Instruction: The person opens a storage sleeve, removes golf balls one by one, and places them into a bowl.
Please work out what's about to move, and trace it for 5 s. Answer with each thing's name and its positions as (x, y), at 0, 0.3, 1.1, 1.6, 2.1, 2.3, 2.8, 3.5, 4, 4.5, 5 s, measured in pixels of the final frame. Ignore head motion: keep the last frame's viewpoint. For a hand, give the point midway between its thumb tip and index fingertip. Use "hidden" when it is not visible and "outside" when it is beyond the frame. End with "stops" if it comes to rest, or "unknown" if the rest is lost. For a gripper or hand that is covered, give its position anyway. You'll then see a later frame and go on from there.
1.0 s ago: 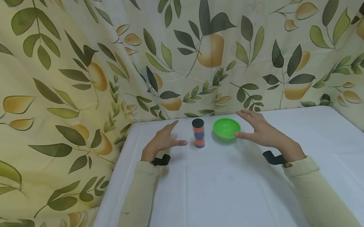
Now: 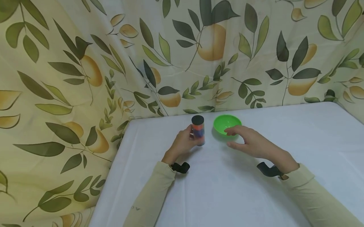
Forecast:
clear plastic storage sleeve: (198, 132) (200, 133) (210, 136) (211, 139) (210, 140) (210, 140) (210, 141) (205, 138) (202, 136) stops
black round lid: (198, 120) (200, 122) (219, 133) (223, 137) (223, 138) (224, 139) (224, 140) (225, 139) (225, 143) (224, 148) (225, 149)
orange golf ball: (198, 127) (200, 128) (213, 135) (215, 138) (216, 139) (217, 140) (217, 141) (211, 137) (209, 135) stops
blue golf ball: (198, 133) (200, 134) (207, 138) (206, 139) (206, 140) (206, 140) (206, 141) (201, 138) (198, 136) stops
orange golf ball: (199, 139) (200, 140) (202, 141) (199, 141) (198, 141) (198, 141) (198, 142) (193, 139) (190, 137) stops
left hand: (207, 134) (209, 134) (216, 139) (213, 140) (212, 140) (212, 141) (212, 143) (207, 140) (204, 138) stops
right hand: (232, 138) (232, 137) (230, 135) (229, 139) (229, 139) (230, 140) (231, 142) (232, 140) (232, 144) (231, 149) (232, 149)

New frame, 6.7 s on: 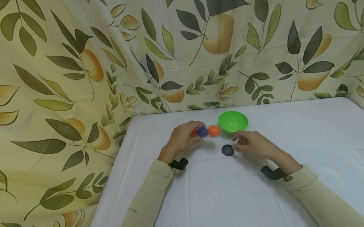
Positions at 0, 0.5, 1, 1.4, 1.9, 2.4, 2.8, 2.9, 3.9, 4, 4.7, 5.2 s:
clear plastic storage sleeve: (206, 132) (209, 133) (213, 134) (213, 135) (213, 135) (213, 135) (213, 135) (213, 135) (213, 134) (213, 134) (213, 130) (213, 129)
orange golf ball: (214, 131) (217, 133) (221, 134) (222, 135) (221, 135) (222, 136) (223, 136) (223, 136) (224, 135) (224, 135) (225, 132) (230, 132)
blue golf ball: (202, 132) (205, 133) (209, 134) (209, 135) (208, 135) (210, 135) (211, 134) (211, 134) (212, 133) (212, 133) (212, 129) (218, 130)
orange golf ball: (194, 133) (196, 134) (199, 135) (199, 135) (199, 135) (200, 135) (200, 134) (200, 134) (201, 133) (201, 132) (201, 128) (205, 128)
left hand: (209, 133) (212, 134) (216, 135) (216, 136) (216, 135) (216, 135) (216, 135) (215, 135) (216, 134) (216, 133) (215, 129) (214, 128)
right hand: (239, 145) (236, 139) (234, 136) (235, 137) (234, 138) (234, 138) (234, 138) (234, 138) (234, 138) (234, 138) (235, 135) (235, 135)

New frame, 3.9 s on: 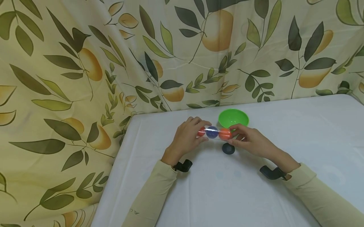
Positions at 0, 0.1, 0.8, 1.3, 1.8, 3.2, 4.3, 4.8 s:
clear plastic storage sleeve: (213, 132) (213, 132) (213, 128) (213, 128) (212, 127) (209, 124) stops
orange golf ball: (225, 134) (225, 134) (225, 130) (230, 131) (234, 129) (236, 116) (232, 126) (232, 126)
blue golf ball: (212, 132) (212, 132) (212, 128) (218, 128) (221, 127) (218, 124) stops
orange golf ball: (201, 132) (201, 131) (201, 127) (205, 126) (208, 126) (196, 125) stops
left hand: (216, 132) (216, 132) (215, 128) (214, 127) stops
right hand: (235, 137) (235, 137) (235, 133) (236, 133) (237, 131) (242, 117) (243, 118) (236, 127)

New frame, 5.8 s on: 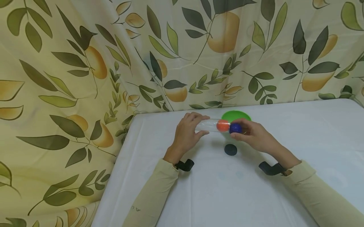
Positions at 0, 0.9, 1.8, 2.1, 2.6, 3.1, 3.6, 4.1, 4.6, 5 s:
blue golf ball: (235, 129) (242, 123) (246, 116) (244, 115) (240, 113) (239, 115) (232, 120) stops
orange golf ball: (223, 125) (214, 125) stops
right hand: (237, 130) (244, 124) (250, 116) (249, 114) (244, 112) (243, 115) (245, 113) (248, 118) (244, 130) (239, 134)

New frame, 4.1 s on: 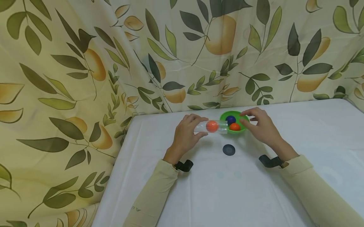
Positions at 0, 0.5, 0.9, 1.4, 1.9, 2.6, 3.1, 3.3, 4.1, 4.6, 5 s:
orange golf ball: (212, 126) (212, 126) (212, 128) (213, 130) (226, 133) (234, 133) (236, 130) (237, 128) (249, 119) (245, 113) (245, 113)
right hand: (246, 118) (241, 130) (237, 134) (235, 134) (235, 134) (237, 134) (240, 132) (243, 130) (253, 119) (249, 113) (249, 113)

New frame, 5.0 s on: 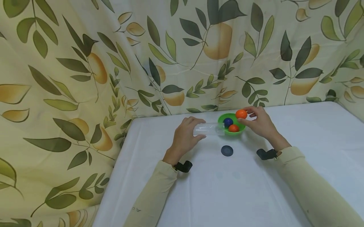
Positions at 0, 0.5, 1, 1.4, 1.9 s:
orange golf ball: (241, 114) (241, 116) (237, 123) stops
right hand: (246, 115) (246, 117) (245, 118) (246, 118) (251, 121)

